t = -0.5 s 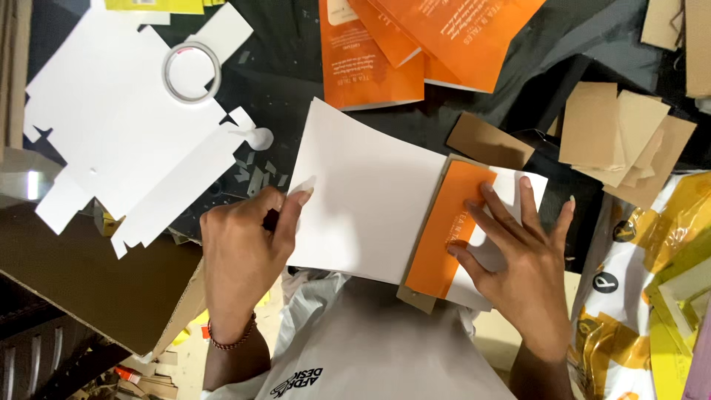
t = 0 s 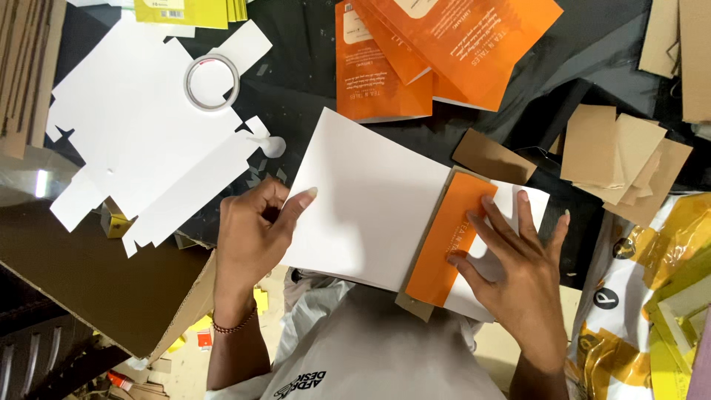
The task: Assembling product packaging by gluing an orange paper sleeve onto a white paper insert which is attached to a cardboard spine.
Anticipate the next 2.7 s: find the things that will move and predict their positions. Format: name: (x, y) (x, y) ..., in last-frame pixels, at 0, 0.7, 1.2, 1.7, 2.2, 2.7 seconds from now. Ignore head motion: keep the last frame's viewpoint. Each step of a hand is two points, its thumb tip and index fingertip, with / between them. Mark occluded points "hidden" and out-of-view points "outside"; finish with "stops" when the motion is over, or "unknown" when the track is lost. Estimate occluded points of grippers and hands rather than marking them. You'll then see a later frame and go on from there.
orange paper sleeve with white inside: (383, 214) (396, 212) (441, 238) (431, 226) stops
left hand: (309, 193)/(282, 222) (303, 240)/(321, 174) (456, 245)/(478, 194) (436, 225)/(456, 190) (429, 226)/(452, 189) (432, 222)/(449, 187)

